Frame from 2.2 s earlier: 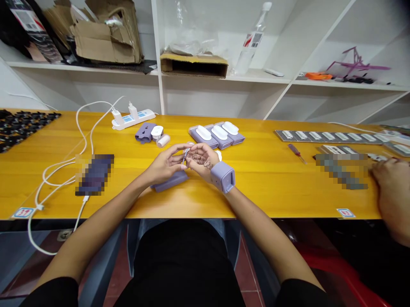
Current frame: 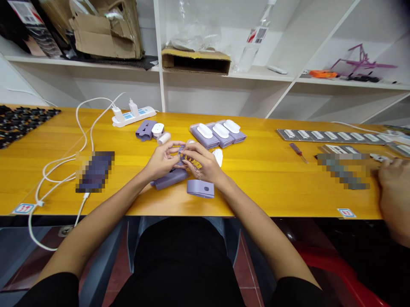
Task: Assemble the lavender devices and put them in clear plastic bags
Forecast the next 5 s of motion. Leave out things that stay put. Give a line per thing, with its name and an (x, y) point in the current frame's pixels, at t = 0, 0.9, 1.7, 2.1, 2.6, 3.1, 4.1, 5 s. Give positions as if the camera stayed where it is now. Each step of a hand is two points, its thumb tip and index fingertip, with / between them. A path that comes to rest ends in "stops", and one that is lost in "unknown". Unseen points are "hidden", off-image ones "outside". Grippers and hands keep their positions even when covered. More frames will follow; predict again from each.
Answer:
short lavender housing with round hole: (201, 188) (202, 188) (207, 185) (212, 180) (217, 178) (217, 178) (221, 175) (215, 180)
left hand: (188, 158)/(186, 146) (189, 159)/(188, 147) (185, 154)/(188, 139) (185, 154)/(189, 140) (186, 155)/(190, 142) (186, 154)/(188, 142) (186, 152)/(190, 153) (183, 154)/(186, 155)
right hand: (186, 161)/(178, 154) (185, 160)/(182, 155) (187, 159)/(181, 151) (186, 157)/(184, 149) (187, 158)/(187, 150) (185, 157)/(185, 150) (188, 156)/(189, 150) (187, 159)/(184, 151)

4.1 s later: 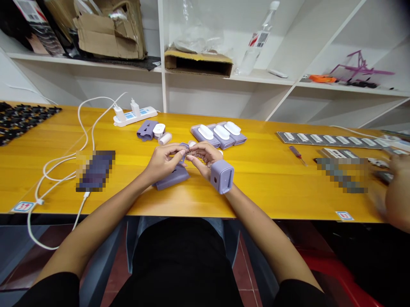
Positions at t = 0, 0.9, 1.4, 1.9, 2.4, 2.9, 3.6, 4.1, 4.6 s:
short lavender housing with round hole: (222, 177) (216, 182) (213, 182) (215, 181) (221, 179) (226, 171) (229, 169) (223, 175) (228, 171)
left hand: (188, 153)/(191, 154) (184, 155)/(187, 156) (184, 154)/(188, 155) (188, 157)/(192, 157) (187, 158)/(191, 155) (186, 162)/(197, 149) (190, 166)/(195, 143) (190, 160)/(193, 140) (188, 168)/(198, 152)

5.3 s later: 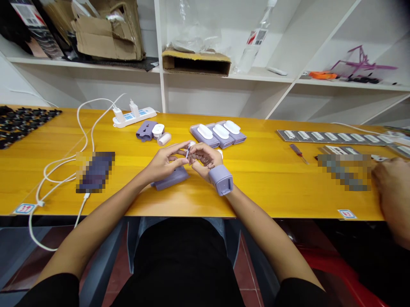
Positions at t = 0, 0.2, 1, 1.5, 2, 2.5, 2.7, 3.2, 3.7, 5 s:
short lavender housing with round hole: (221, 180) (223, 179) (223, 178) (213, 185) (203, 190) (195, 192) (192, 193) (193, 192) (190, 193) (200, 193)
left hand: (189, 162)/(192, 142) (190, 162)/(193, 142) (188, 157)/(190, 147) stops
right hand: (187, 162)/(191, 155) (190, 161)/(192, 155) (189, 161)/(191, 154) (189, 161)/(188, 153) (188, 159)/(184, 153) (185, 159)/(182, 153) (185, 160)/(181, 154) (186, 159)/(182, 154) (186, 158)/(182, 153) (186, 159)/(185, 152)

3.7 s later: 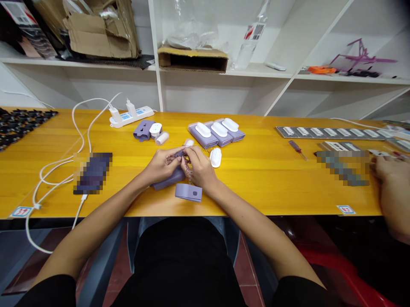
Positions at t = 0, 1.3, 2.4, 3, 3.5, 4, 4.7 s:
short lavender housing with round hole: (188, 193) (198, 192) (224, 152) (227, 146) (202, 133) (192, 147) (202, 139)
small lavender plate with wires: (179, 156) (180, 154) (181, 153) (181, 153) (171, 145) (173, 144) (169, 142)
left hand: (183, 159)/(188, 148) (183, 157)/(188, 148) (186, 154)/(185, 147) (191, 160)/(188, 150) (176, 143)/(173, 133) (179, 149)/(176, 136) (176, 143)/(171, 132)
right hand: (184, 158)/(179, 153) (184, 158)/(182, 151) (190, 147)/(188, 149) (193, 144)/(194, 152) (193, 154)/(190, 140) (199, 134)/(201, 146) (205, 133)/(197, 138)

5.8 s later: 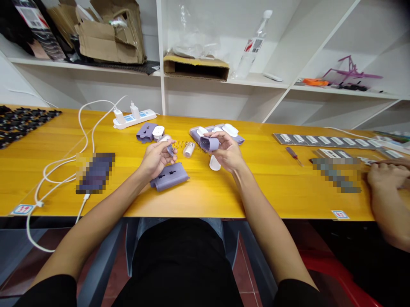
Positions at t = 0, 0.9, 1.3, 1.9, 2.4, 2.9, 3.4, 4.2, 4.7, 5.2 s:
long lavender housing with slots: (170, 177) (170, 177) (170, 177) (170, 177) (170, 177) (173, 176) (178, 163) (178, 156) stops
short lavender housing with round hole: (209, 143) (211, 140) (209, 141) (213, 140) (222, 136) (221, 137) (223, 137) (223, 138) (221, 137) (219, 137)
small lavender plate with wires: (171, 150) (173, 148) (174, 146) (177, 147) (186, 136) (189, 144) (190, 141) (191, 147) hidden hidden
left hand: (175, 140)/(175, 143) (183, 144)/(177, 137) (184, 147)/(179, 138) (187, 154)/(180, 138) (190, 165)/(183, 147) (190, 180)/(186, 157) (190, 171)/(186, 147) (189, 166)/(184, 138) (184, 162)/(185, 137) (183, 162)/(183, 137)
right hand: (207, 150)/(213, 137) (216, 136)/(212, 141) (213, 137)/(209, 140) (214, 135)/(212, 137) (226, 129)/(222, 134) (227, 129)/(224, 134) (229, 129)/(226, 134) (228, 128)/(225, 134) (225, 130)/(221, 135) (222, 133)/(219, 136)

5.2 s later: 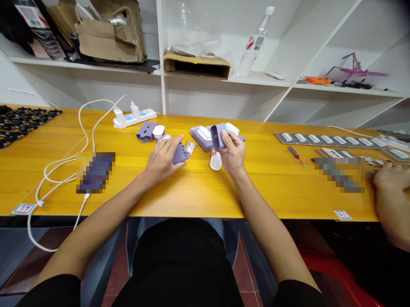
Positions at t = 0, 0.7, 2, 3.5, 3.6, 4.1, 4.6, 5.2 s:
long lavender housing with slots: (176, 154) (173, 145) (171, 137) (176, 143) (177, 144) (181, 144) stops
short lavender housing with round hole: (219, 136) (229, 134) (229, 132) (227, 137) (224, 137) (212, 142) (207, 145) (208, 145)
left hand: (183, 161)/(184, 137) (164, 129)/(167, 130) (163, 131)/(165, 134) (171, 134)/(170, 139) (171, 135)/(172, 139) (175, 138)/(174, 141) (177, 139)/(176, 141) (179, 139)/(172, 142)
right hand: (223, 132)/(219, 135) (237, 126)/(230, 134) (234, 129)/(228, 130) (223, 131)/(225, 132) (221, 132)/(223, 133) (212, 137)/(212, 136) (207, 140)/(207, 139) (204, 143)/(207, 138)

